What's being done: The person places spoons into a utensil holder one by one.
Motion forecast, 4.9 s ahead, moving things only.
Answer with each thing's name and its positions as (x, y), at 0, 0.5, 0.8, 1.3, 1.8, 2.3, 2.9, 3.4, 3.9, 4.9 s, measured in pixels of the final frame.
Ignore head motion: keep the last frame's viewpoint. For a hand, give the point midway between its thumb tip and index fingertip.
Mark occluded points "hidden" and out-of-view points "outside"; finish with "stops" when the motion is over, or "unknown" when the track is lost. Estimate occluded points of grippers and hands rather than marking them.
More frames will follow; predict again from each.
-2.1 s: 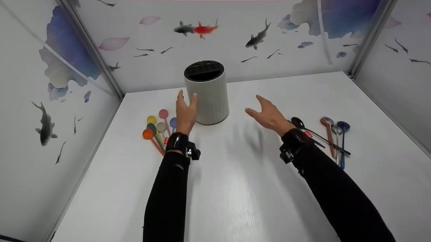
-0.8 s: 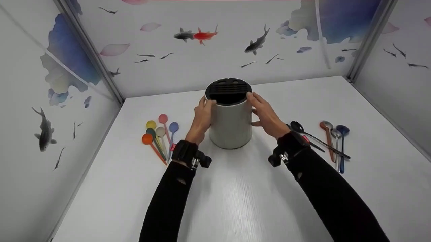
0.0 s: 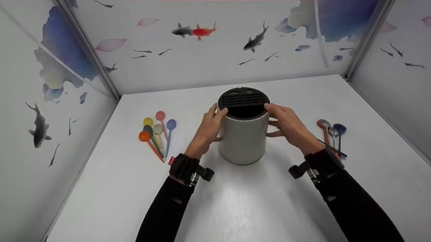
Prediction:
glossy black slotted spoon: (331, 148) (331, 148) (331, 148) (331, 148) (331, 148) (331, 148) (311, 142) (305, 127) (289, 99) (270, 93)
right hand: (266, 107) (268, 111) (267, 111) (267, 112) (284, 116) (309, 140) (315, 141) (298, 120) (284, 90) (263, 87)

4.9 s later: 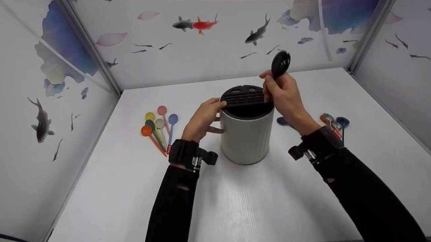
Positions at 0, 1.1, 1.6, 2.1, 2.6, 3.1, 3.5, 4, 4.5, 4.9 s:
glossy black slotted spoon: (273, 83) (267, 97) stops
matte dark round spoon: (284, 122) (284, 122) (284, 122) (284, 122) (300, 131) (304, 131) (293, 126) (297, 94) (287, 76) (268, 77)
right hand: (265, 79) (270, 94) (292, 90) (297, 120) (304, 135) (302, 134) (290, 122) (294, 94) (284, 78) (265, 79)

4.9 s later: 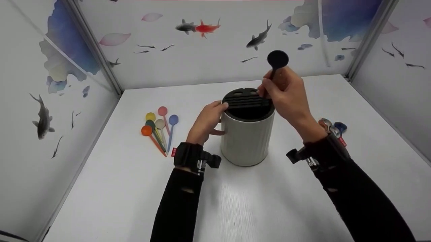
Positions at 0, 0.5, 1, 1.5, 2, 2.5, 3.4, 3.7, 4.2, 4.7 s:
matte dark round spoon: (271, 80) (264, 96) (266, 105) (262, 105) stops
shiny blue metal spoon: (341, 130) (341, 130) (341, 130) (341, 130) (340, 141) (340, 145) (346, 143) (347, 143) (322, 125) (300, 102)
right hand: (266, 82) (261, 96) (260, 102) (288, 88) (324, 102) (341, 134) (345, 144) (344, 137) (319, 116) (299, 94)

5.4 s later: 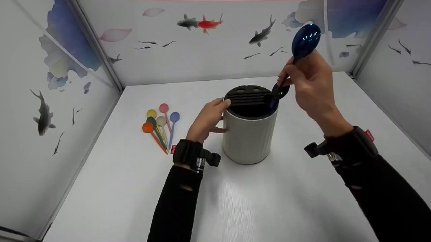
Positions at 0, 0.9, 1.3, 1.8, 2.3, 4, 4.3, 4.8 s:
shiny blue metal spoon: (290, 70) (270, 101) stops
silver metal spoon: (338, 143) (338, 143) (338, 143) (338, 143) (337, 145) (344, 132) (332, 124) (315, 104)
right hand: (287, 68) (269, 104) (286, 93) (320, 95) (337, 130) (333, 127) (324, 115) (313, 99)

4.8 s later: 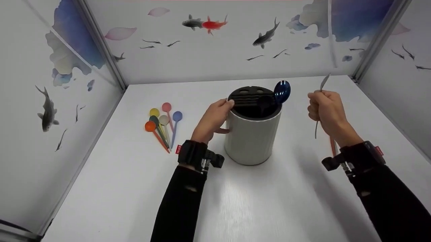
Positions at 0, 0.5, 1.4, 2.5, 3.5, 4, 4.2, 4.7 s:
silver metal spoon: (319, 106) (313, 92) (290, 75) (274, 96) (265, 113) stops
right hand: (317, 101) (311, 89) (287, 77) (267, 89) (280, 71) (307, 72) (319, 80) (336, 102)

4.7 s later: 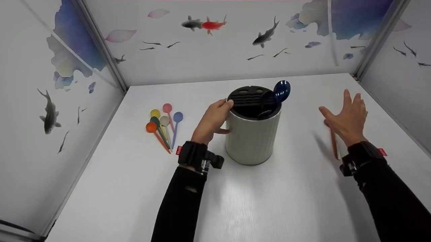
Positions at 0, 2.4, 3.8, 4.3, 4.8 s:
silver metal spoon: (337, 143) (336, 126) (310, 94) (308, 79) (300, 78)
right hand: (336, 101) (327, 122) (309, 82) (307, 68) (300, 68)

